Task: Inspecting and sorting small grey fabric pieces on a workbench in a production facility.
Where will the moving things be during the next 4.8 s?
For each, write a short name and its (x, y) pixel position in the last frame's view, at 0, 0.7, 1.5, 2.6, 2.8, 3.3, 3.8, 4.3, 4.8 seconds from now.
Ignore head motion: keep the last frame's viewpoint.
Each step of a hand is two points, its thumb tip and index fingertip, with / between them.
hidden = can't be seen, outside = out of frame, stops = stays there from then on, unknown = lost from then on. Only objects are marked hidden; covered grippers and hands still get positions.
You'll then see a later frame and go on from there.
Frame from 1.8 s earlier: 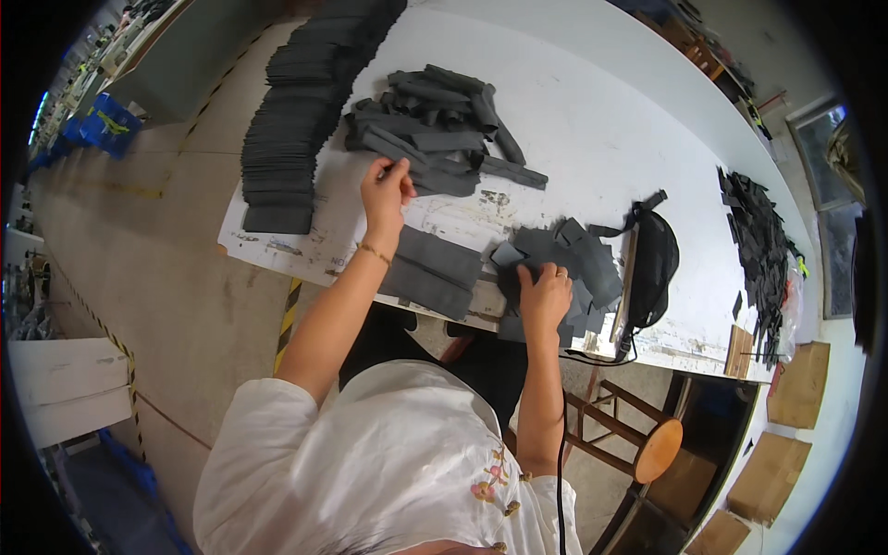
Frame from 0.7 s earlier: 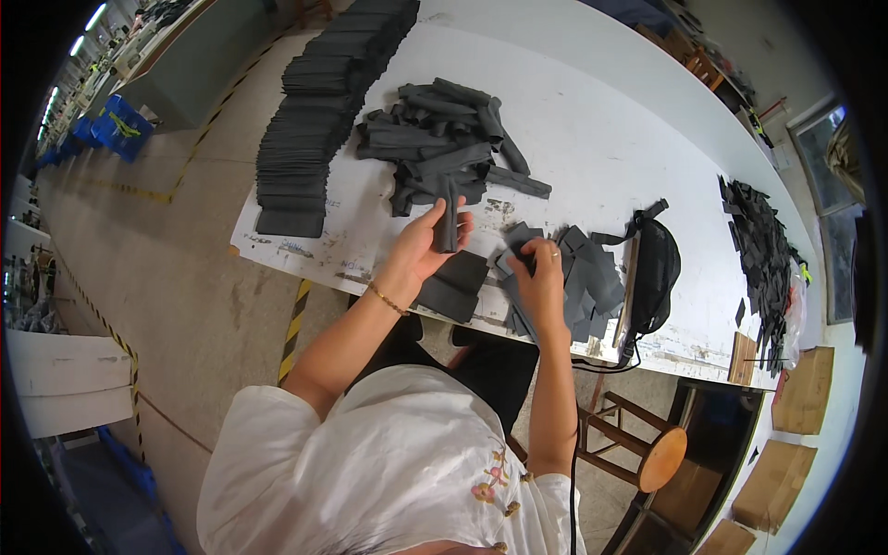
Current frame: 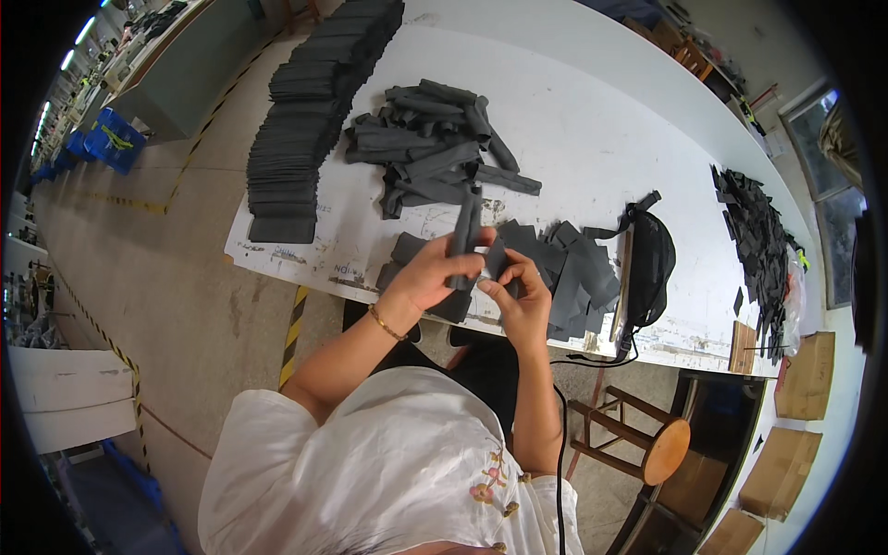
grey fabric sleeve: (463, 239) (470, 214) (420, 209) (441, 220) (417, 213) (425, 223) (435, 228) (426, 225) (427, 226)
flat dark rectangular insert: (504, 268) (502, 267) (488, 252) (490, 260) hidden hidden hidden hidden hidden
left hand: (479, 261)/(488, 236) (481, 272)/(483, 225) (413, 191)/(442, 193) (446, 217)/(451, 202) (456, 217)/(470, 210) (451, 219)/(475, 220) (445, 207)/(469, 205) (454, 219)/(475, 220) (451, 216)/(476, 215)
right hand: (482, 284)/(505, 282) (521, 269)/(521, 266) (484, 267)/(499, 248) (476, 269)/(485, 237) (459, 280)/(477, 247) (466, 278)/(477, 262) (482, 275)/(488, 270) (472, 267)/(478, 265) (466, 264)/(477, 259)

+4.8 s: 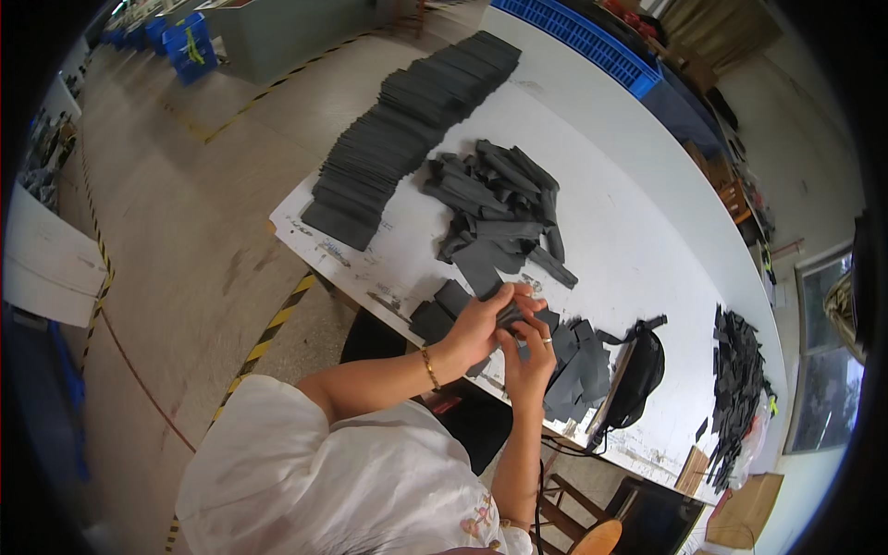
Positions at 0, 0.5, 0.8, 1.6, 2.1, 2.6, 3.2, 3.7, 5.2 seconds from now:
grey fabric sleeve: (490, 286) (508, 280) (488, 268) (519, 302) (486, 323) (502, 313) (518, 314) (510, 311) (499, 323)
left hand: (512, 285)/(532, 292) (505, 268)/(529, 275) (481, 249)/(507, 251) (481, 266)/(488, 259) (453, 270)/(462, 277) (455, 298)/(461, 304) (481, 338)/(479, 344) (477, 343)/(477, 354) (505, 206)/(500, 203)
right hand: (507, 330)/(517, 329) (542, 317)/(532, 309) (532, 315)/(528, 312) (529, 333)/(532, 332) (497, 342)/(500, 334) (499, 352)/(505, 342) (511, 345)/(503, 338) (498, 352)/(491, 347) (555, 360)/(559, 367)

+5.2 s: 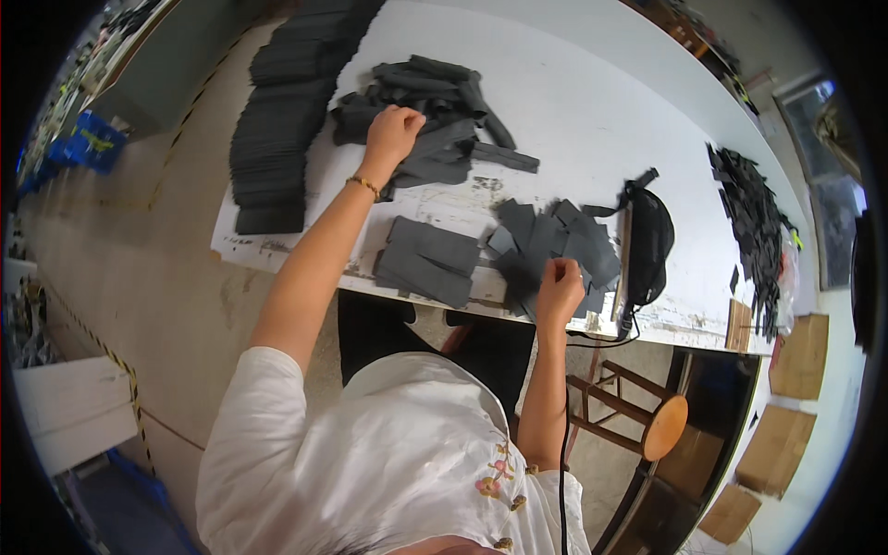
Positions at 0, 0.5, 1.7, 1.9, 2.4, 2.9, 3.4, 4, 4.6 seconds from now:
grey fabric sleeve: (438, 139) (421, 139) (434, 196) (436, 198) (428, 200) (426, 213) (429, 214) (426, 216) (425, 223)
flat dark rectangular insert: hidden (539, 240) (480, 233) (483, 233) (476, 261) hidden hidden hidden hidden
left hand: (427, 122)/(422, 121) (420, 140)/(418, 141) (447, 186)/(453, 187) (451, 194)/(456, 189) (468, 209)/(484, 214) (464, 219)/(486, 221) (443, 197)/(467, 196) (440, 201)/(466, 199) (402, 188)/(424, 181)
right hand: (548, 260)/(556, 265) (552, 257)/(555, 250) (497, 249)/(497, 231) (495, 249)/(497, 229) (468, 270)/(482, 246) (467, 269)/(480, 253) (472, 263)/(480, 261) (467, 264)/(476, 261) (475, 242)/(482, 245)

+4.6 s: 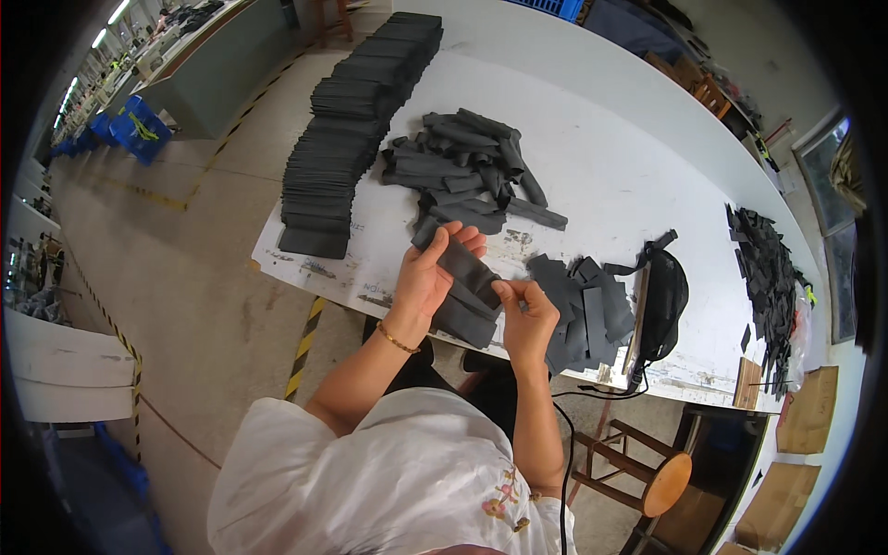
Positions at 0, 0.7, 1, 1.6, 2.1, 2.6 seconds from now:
grey fabric sleeve: (458, 261) (476, 268) (474, 265) (469, 276) (469, 277) (467, 293)
left hand: (439, 228)/(459, 224) (435, 227)/(455, 223) (446, 245)/(451, 250) (441, 248)/(442, 257) (438, 251)/(445, 255) (428, 269)/(431, 269)
right hand: (500, 283)/(506, 287) (501, 299)/(506, 296) (514, 303)/(508, 289) (498, 303)/(496, 299) (506, 296)/(503, 290) (506, 308)/(508, 304)

